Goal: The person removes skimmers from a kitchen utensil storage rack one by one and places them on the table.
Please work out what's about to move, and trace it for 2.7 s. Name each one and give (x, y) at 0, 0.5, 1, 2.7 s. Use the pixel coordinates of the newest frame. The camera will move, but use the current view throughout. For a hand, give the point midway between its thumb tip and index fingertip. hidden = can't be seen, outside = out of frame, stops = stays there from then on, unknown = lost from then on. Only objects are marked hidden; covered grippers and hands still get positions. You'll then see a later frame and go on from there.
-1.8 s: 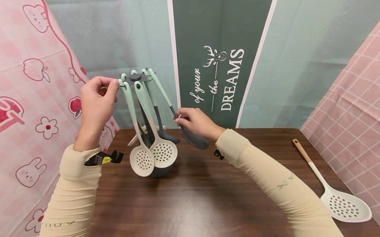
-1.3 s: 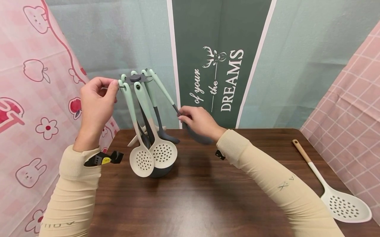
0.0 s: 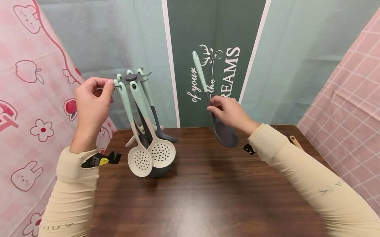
dark gray skimmer with mint handle: (213, 109) (223, 107) (238, 116) (275, 145)
right hand: (212, 109) (224, 109) (240, 115) (277, 139)

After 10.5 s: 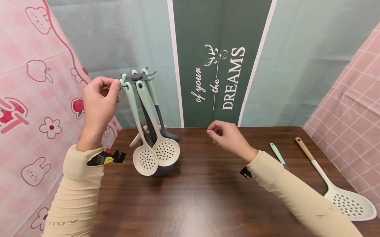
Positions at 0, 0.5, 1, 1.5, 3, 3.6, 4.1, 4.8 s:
white skimmer with mint handle: (156, 128) (156, 128) (156, 128) (157, 128) (164, 126) (170, 123) (172, 127) (173, 127)
right hand: (212, 134) (188, 130) (170, 130) (162, 133) (170, 132) (177, 129) (179, 133) (181, 134)

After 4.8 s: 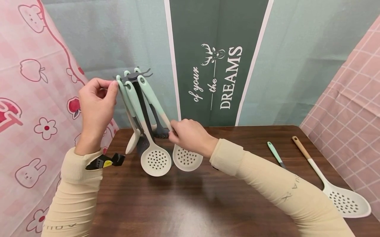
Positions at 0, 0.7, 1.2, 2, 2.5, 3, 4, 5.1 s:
white skimmer with mint handle: (170, 127) (181, 121) (195, 118) (215, 122) (228, 124) (238, 130) (254, 149) (259, 173)
right hand: (179, 134) (188, 129) (199, 124) (220, 127) (232, 128) (242, 132) (257, 150) (262, 171)

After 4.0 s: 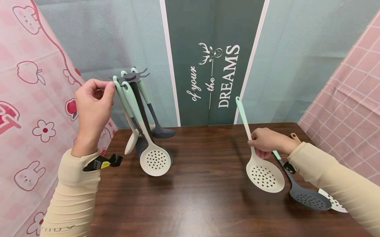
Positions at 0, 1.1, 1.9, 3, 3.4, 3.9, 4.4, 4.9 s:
white skimmer with mint handle: (252, 147) (257, 171) (260, 180) (262, 183) stops
right hand: (256, 148) (260, 169) (264, 179) (266, 181) stops

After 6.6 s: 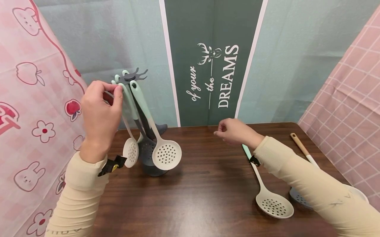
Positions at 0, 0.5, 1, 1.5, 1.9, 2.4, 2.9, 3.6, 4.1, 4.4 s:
white skimmer with mint handle: (154, 128) (154, 128) (154, 128) (155, 127) (155, 127) (158, 128) (160, 131) (164, 132) stops
left hand: (117, 85) (120, 86) (124, 85) stops
right hand: (223, 136) (185, 128) (165, 130) (161, 136) (159, 137) (162, 137) (168, 137) (172, 138) (174, 136) (175, 135)

